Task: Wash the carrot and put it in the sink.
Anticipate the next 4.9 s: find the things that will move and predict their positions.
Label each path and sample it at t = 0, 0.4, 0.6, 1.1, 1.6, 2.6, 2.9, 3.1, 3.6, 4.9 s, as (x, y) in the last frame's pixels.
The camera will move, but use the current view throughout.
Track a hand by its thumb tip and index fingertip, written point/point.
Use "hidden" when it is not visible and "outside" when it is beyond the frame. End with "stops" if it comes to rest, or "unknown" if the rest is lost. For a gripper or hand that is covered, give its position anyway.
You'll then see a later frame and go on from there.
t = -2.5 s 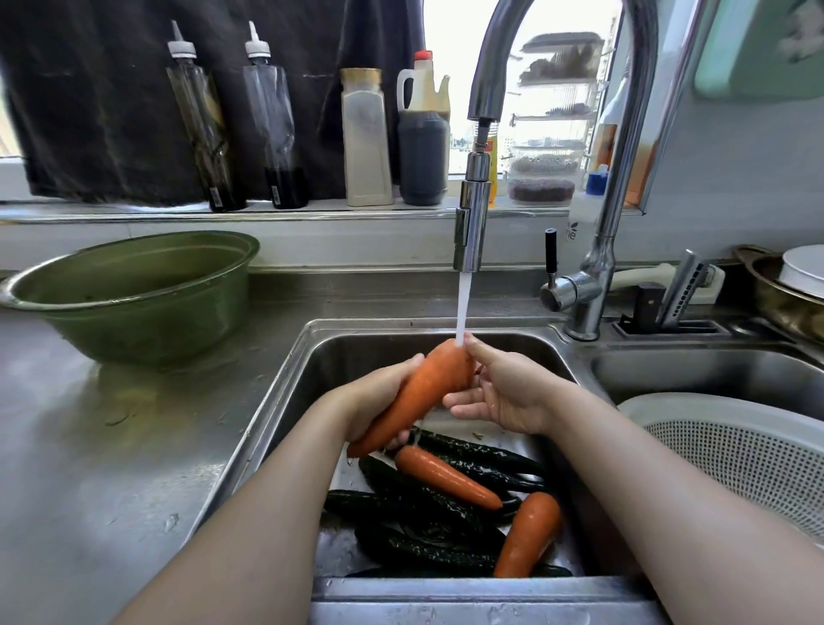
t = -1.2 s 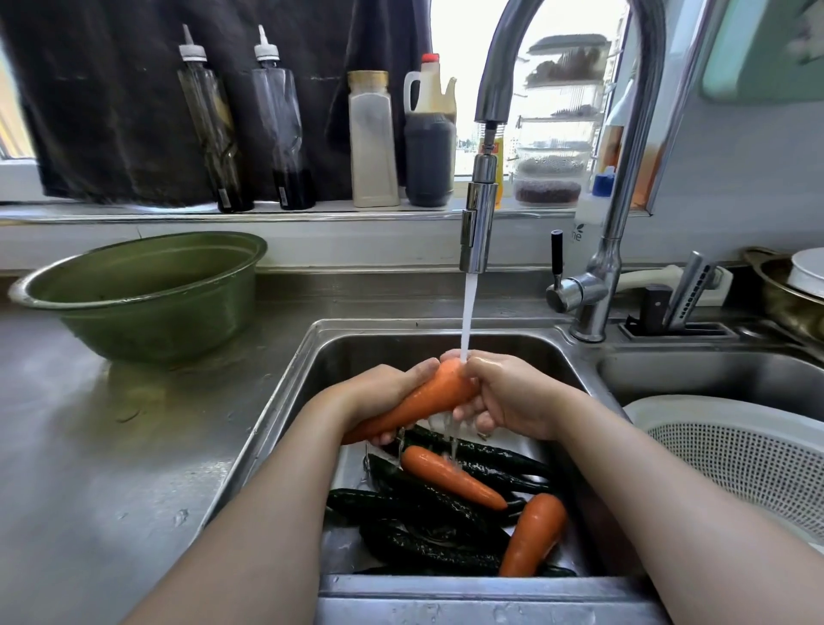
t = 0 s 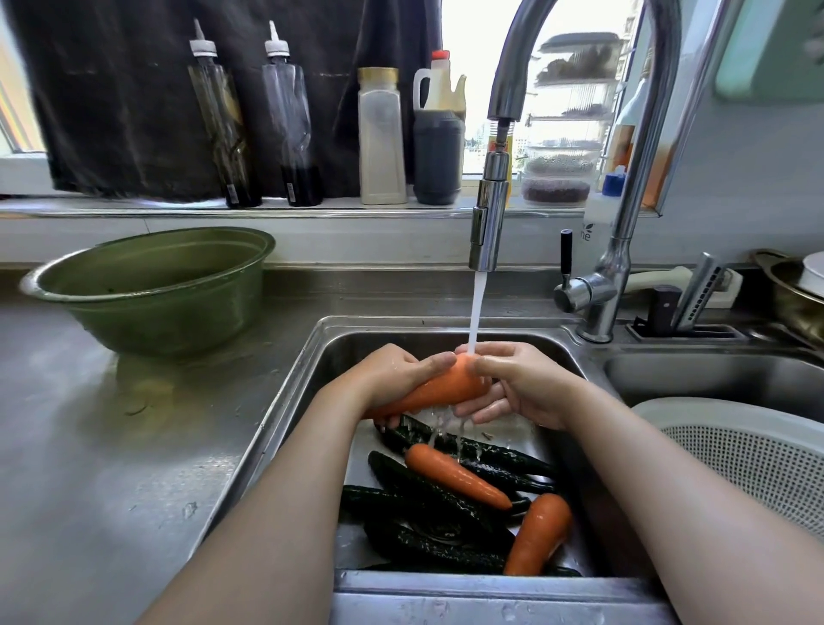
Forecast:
large thick carrot: (435, 388) (438, 384) (438, 386) (439, 382) (438, 381) (437, 381) (435, 378) (424, 394) (437, 393) (483, 378)
left hand: (456, 352)/(425, 396) (456, 349)/(419, 392) (441, 343)/(412, 385) (441, 339)/(410, 380) (437, 338)/(405, 378) (439, 331)/(408, 379) (431, 331)/(415, 387) (427, 346)/(428, 410) (445, 357)/(453, 409) (445, 356)/(475, 354)
right hand: (463, 371)/(448, 357) (474, 368)/(453, 358) (459, 377)/(456, 369) (462, 374)/(459, 370) (469, 364)/(453, 358) (466, 375)/(455, 360) (485, 364)/(451, 354) (459, 362)/(442, 351) (464, 340)/(456, 351) (530, 361)/(520, 386)

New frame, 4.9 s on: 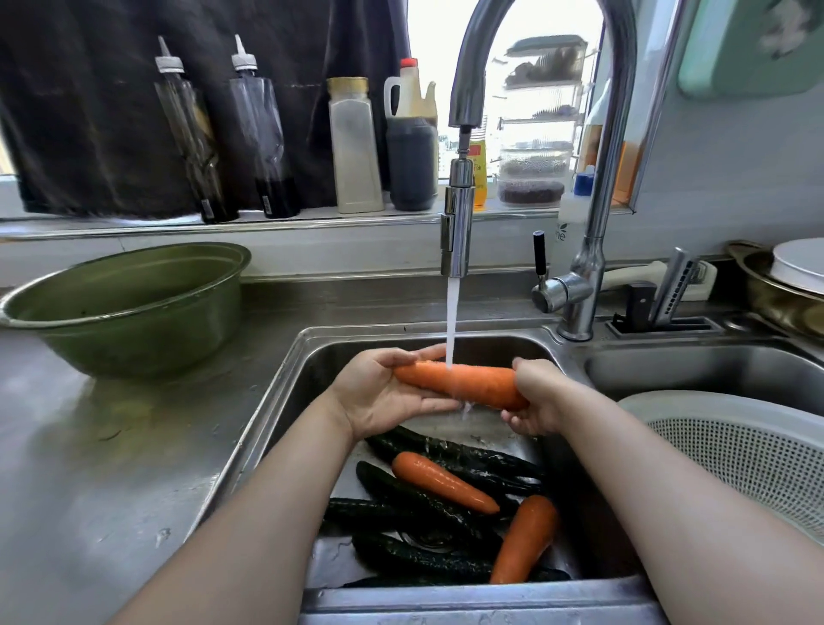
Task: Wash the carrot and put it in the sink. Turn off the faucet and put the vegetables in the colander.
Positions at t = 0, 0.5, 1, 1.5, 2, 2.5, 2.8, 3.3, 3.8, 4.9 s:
large thick carrot: (463, 383) (482, 389) (469, 418) (451, 443) (456, 489) (456, 489) (456, 489) (456, 489) (456, 491) (501, 415)
black faucet lever: (539, 254) (539, 254) (539, 254) (539, 254) (539, 254) (537, 248) (550, 241) stops
left hand: (423, 363)/(455, 359) (430, 335)/(460, 338) (446, 334)/(438, 347) (400, 407)/(395, 417) (444, 420)/(444, 429) (556, 244)/(525, 228) (590, 238)/(556, 229) (497, 372)/(493, 358) (436, 489)/(439, 459) (474, 415)/(486, 400)
right hand: (511, 363)/(503, 388) (503, 396)/(500, 434) (453, 429)/(457, 433) (443, 443)/(463, 437) (462, 379)/(457, 381) (562, 285)/(520, 262) (587, 287)/(540, 242) (525, 332)/(501, 337) (453, 516)/(447, 471) (495, 414)/(505, 411)

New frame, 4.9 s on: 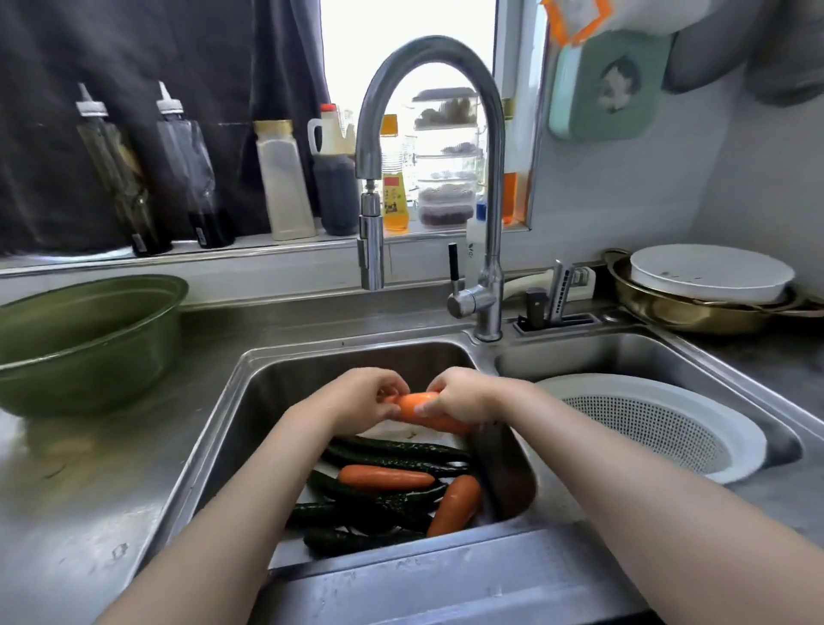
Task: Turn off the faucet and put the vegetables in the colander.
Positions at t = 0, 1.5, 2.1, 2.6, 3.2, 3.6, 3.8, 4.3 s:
large thick carrot: (422, 410) (616, 449) stops
medium thick carrot: (455, 505) (455, 505) (425, 505) (403, 409) (569, 375) (600, 416) (601, 419) (590, 428)
left hand: (400, 413)/(410, 399) (426, 444)/(426, 443) (423, 496)/(409, 479) (389, 422)/(397, 398) (551, 377)/(564, 357) (600, 434)/(585, 400) (598, 450)/(584, 412) (594, 417)/(591, 387)
right hand: (417, 410)/(428, 407) (442, 451)/(426, 440) (426, 514)/(441, 487) (428, 440)/(414, 398) (591, 394)/(573, 365) (616, 437)/(606, 412) (624, 440)/(598, 412) (612, 407)/(581, 390)

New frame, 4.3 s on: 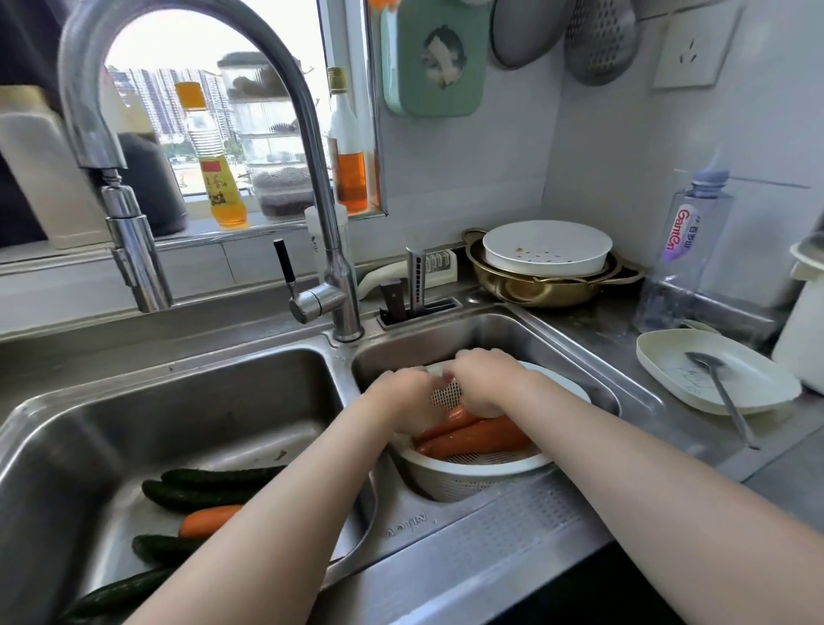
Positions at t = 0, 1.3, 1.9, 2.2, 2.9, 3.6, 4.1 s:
small slim carrot: (219, 521) (219, 527) (291, 405) (428, 392) (483, 456) stops
pair of dark green cucumbers: (216, 487) (216, 487) (216, 487) (216, 487) (216, 487) (234, 494) (241, 504)
left hand: (452, 409)/(452, 377) (207, 542)/(200, 523) (284, 416)/(288, 382) (412, 400)/(419, 375) (374, 392)/(376, 381) (222, 518)/(234, 452) (208, 539)/(231, 478)
right hand: (468, 396)/(443, 381) (241, 533)/(241, 514) (307, 423)/(305, 383) (442, 413)/(441, 396) (399, 390)/(389, 391) (250, 524)/(255, 466) (261, 536)/(263, 508)

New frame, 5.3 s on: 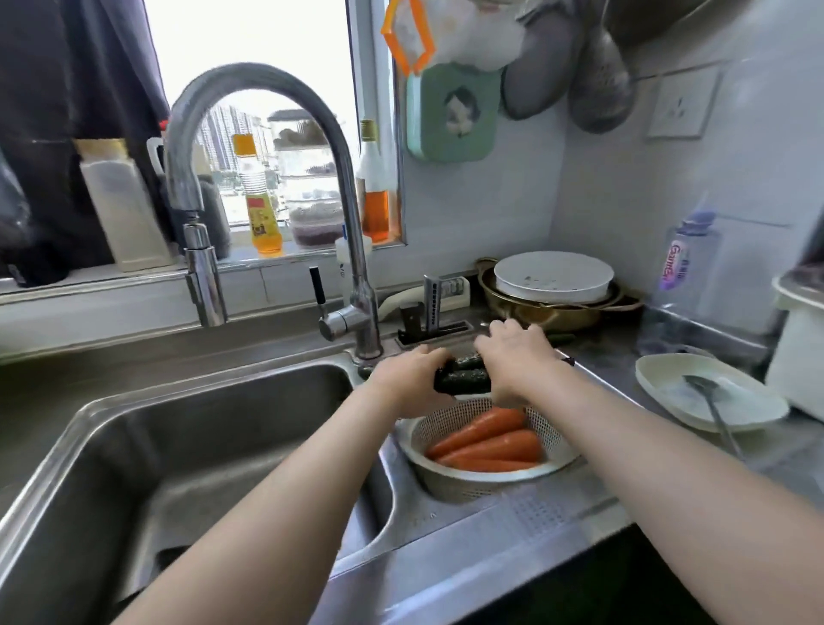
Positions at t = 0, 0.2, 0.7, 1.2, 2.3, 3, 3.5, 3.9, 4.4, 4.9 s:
pair of dark green cucumbers: (463, 375) (486, 407) (480, 433) (497, 435) stops
dark green cucumber: (174, 559) (174, 559) (174, 559) (174, 559) (210, 552) (347, 386) (490, 385) (484, 408) (481, 406) (497, 393)
left hand: (453, 398)/(453, 356) (467, 415)/(471, 386) (479, 436)/(472, 415) (324, 412)/(330, 409) (199, 587)/(210, 554) (348, 406)/(350, 363) (490, 397)/(481, 373) (480, 419)/(472, 405) (456, 446)/(469, 419) (352, 417)/(354, 412)
right hand: (495, 389)/(483, 347) (520, 424)/(517, 404) (502, 446)/(475, 410) (353, 422)/(332, 427) (246, 568)/(261, 547) (364, 399)/(356, 367) (505, 404)/(497, 374) (514, 424)/(495, 400) (508, 424)/(504, 422) (379, 416)/(367, 421)

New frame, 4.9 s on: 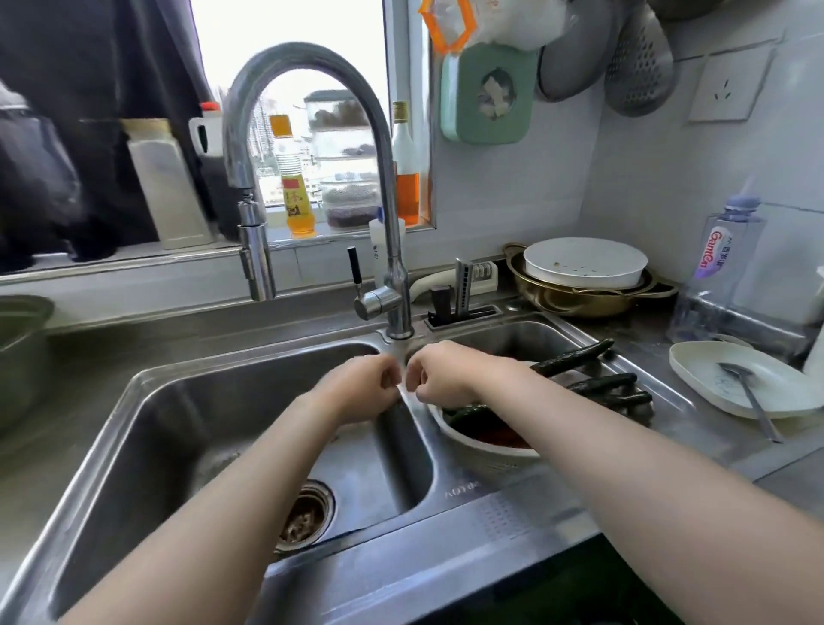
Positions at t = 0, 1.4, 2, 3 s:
bunch of dark green cucumbers: hidden (284, 548) (289, 530) (494, 344)
left hand: (395, 391)/(396, 386) (259, 567)/(268, 523) (270, 570)/(283, 514) (481, 367)/(484, 330)
right hand: (424, 390)/(411, 395) (288, 580)/(289, 512) (321, 539)/(295, 511) (519, 360)/(511, 339)

